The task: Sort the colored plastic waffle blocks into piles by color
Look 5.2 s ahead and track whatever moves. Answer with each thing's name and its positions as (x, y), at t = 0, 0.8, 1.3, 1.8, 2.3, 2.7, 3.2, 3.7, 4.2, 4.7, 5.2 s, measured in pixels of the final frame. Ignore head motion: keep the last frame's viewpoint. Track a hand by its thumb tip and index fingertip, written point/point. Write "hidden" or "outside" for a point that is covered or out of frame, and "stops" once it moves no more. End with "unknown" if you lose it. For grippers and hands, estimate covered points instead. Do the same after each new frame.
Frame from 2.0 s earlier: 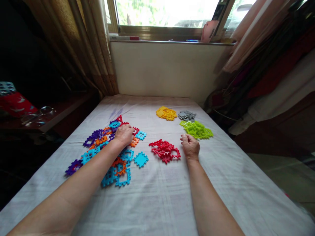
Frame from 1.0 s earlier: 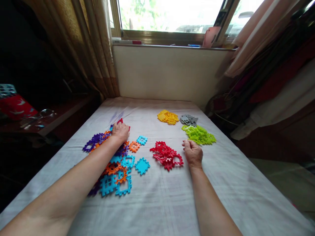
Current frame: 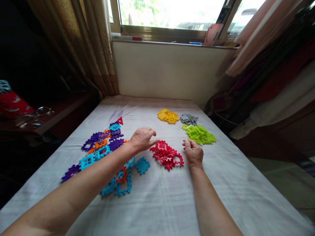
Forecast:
small red waffle block: hidden hidden hidden hidden hidden hidden (103, 149) (148, 149) hidden hidden hidden
pile of red waffle blocks: (167, 155) (167, 155) (167, 155) (167, 155) (167, 155) (167, 155) (167, 155) (167, 155) (167, 155) (163, 153) (151, 132)
left hand: (156, 139)/(153, 136) (124, 126)/(126, 120) (162, 151)/(168, 141) (144, 149)/(145, 146) (98, 165)/(106, 159) (105, 163)/(110, 157) (101, 152)/(102, 152) (148, 151)/(148, 152) (146, 163)/(147, 158) (102, 156)/(107, 152) (76, 152)/(79, 148)
right hand: (186, 139)/(182, 142) (185, 139)/(182, 142) (185, 139)/(182, 142) (186, 140)/(182, 141) (185, 149)/(184, 148) (183, 153)/(182, 152) (183, 153)/(181, 152) (182, 152)/(180, 152) (182, 152)/(180, 152) (161, 166)/(169, 147) (149, 137)/(152, 128)

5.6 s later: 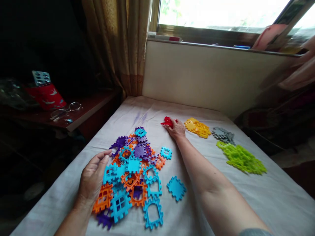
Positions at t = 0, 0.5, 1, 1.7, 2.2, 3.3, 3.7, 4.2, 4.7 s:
blue open-frame waffle block: hidden hidden hidden hidden (180, 185) (209, 175) (213, 181) hidden hidden
solid blue square waffle block: (176, 188) (176, 188) (176, 188) (176, 188) (176, 188) (176, 188) (181, 186) (213, 177) (218, 185)
heap of mixed-color waffle blocks: (132, 174) (132, 174) (134, 195) (136, 194) (141, 197) stops
left hand: (109, 155)/(110, 152) (110, 155)/(111, 151) (114, 157)/(118, 146) (99, 164)/(103, 156) (105, 170)/(107, 162) (106, 170)/(108, 163) stops
right hand: (166, 125)/(170, 119) (142, 127)/(144, 120) (138, 159)/(139, 149) (145, 203)/(150, 175) (190, 205)/(187, 190) (206, 178)/(207, 171) (186, 192)/(184, 179) (211, 179)/(216, 172) (186, 193)/(185, 182)

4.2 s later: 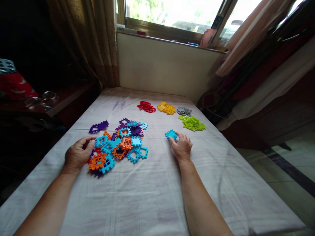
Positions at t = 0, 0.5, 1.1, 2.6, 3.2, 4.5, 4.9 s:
blue arched-frame waffle block: (143, 153) (143, 153) (165, 135) hidden hidden hidden hidden
blue round-hole waffle block: (133, 155) (133, 155) (133, 155) (166, 138) hidden hidden hidden
solid blue square waffle block: (136, 141) (136, 141) (136, 141) (136, 141) (165, 132) hidden hidden
blue four-pane waffle block: (108, 163) (108, 163) (108, 163) (108, 163) (108, 163) (108, 163) (129, 153)
orange four-pane waffle block: (97, 161) (97, 161) (97, 161) (97, 161) (97, 161) (117, 154) (113, 149)
left hand: (92, 142)/(94, 140) (93, 142)/(94, 140) (94, 142)/(95, 140) (124, 158)/(126, 152) (104, 145)/(106, 143) (119, 163)/(118, 148) (115, 152)/(114, 146)
right hand: (171, 137)/(174, 133) (154, 147)/(153, 141) (165, 140)/(168, 136) (161, 140)/(161, 135) (166, 137)/(166, 137) (136, 151)/(136, 144) (128, 160)/(132, 146)

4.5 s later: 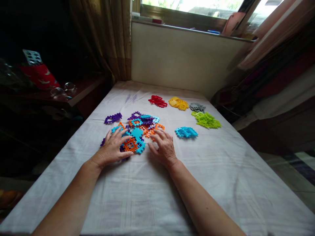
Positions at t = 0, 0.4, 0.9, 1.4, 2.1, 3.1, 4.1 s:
blue four-pane waffle block: (140, 146) (141, 145) (182, 130) hidden hidden hidden hidden
orange four-pane waffle block: (130, 145) (127, 139) (100, 128) (103, 130) (114, 132) hidden (108, 128)
blue open-frame waffle block: hidden hidden (126, 135) (126, 135) (126, 135) (126, 135) (148, 125)
left hand: (132, 153)/(131, 139) (129, 142)/(127, 137) (100, 127)/(96, 123) (103, 130)/(100, 124) (118, 132)/(117, 127) (116, 139)/(116, 127) (122, 138)/(121, 133)
right hand: (148, 143)/(149, 137) (141, 151)/(144, 138) (180, 132)/(186, 128) (187, 132)/(195, 129) (140, 139)/(141, 131) (168, 128)/(166, 126) (154, 128)/(152, 129)

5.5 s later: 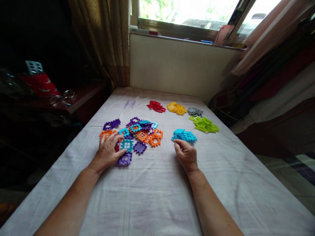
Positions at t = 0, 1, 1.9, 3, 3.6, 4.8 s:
blue four-pane waffle block: (127, 145) (189, 140) hidden hidden hidden hidden
blue window waffle block: (124, 132) (124, 132) (120, 130) (199, 137) hidden hidden
blue open-frame waffle block: (135, 128) (135, 128) (135, 128) (136, 127) (154, 132) hidden
left hand: (125, 148)/(123, 140) (134, 153)/(136, 141) (119, 134)/(116, 127) (136, 131)/(135, 126) (151, 138)/(152, 135) (143, 138)/(141, 131)
right hand: (176, 143)/(173, 142) (195, 140)/(190, 136) (204, 140)/(201, 135) (203, 136)/(203, 139) (200, 136)/(196, 138) (201, 135)/(197, 133)

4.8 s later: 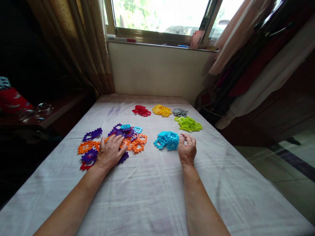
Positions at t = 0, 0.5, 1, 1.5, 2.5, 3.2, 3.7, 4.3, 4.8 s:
small blue waffle block: (125, 127) (126, 126) (132, 119) (163, 128) hidden hidden hidden hidden hidden
light blue four-pane waffle block: (138, 130) (138, 130) (138, 130) (138, 130) (157, 125) hidden hidden hidden hidden
pile of blue waffle blocks: (167, 140) (167, 140) (167, 140) (167, 140) (167, 140) (164, 137) (163, 132) (162, 121) (164, 124)
left hand: (126, 146)/(125, 139) (127, 127)/(123, 123) (130, 122)/(130, 122) (162, 132)/(160, 133) (157, 130)/(156, 120) (147, 143)/(148, 136) (133, 152)/(134, 142) (134, 153)/(135, 143) (135, 154)/(136, 145)
right hand: (182, 136)/(180, 134) (183, 137)/(181, 134) (187, 136)/(184, 134) (187, 136)/(182, 134) (186, 136)/(182, 134) (163, 140)/(175, 130) (155, 139)/(162, 128) (156, 125)/(163, 117) (140, 140)/(140, 133)

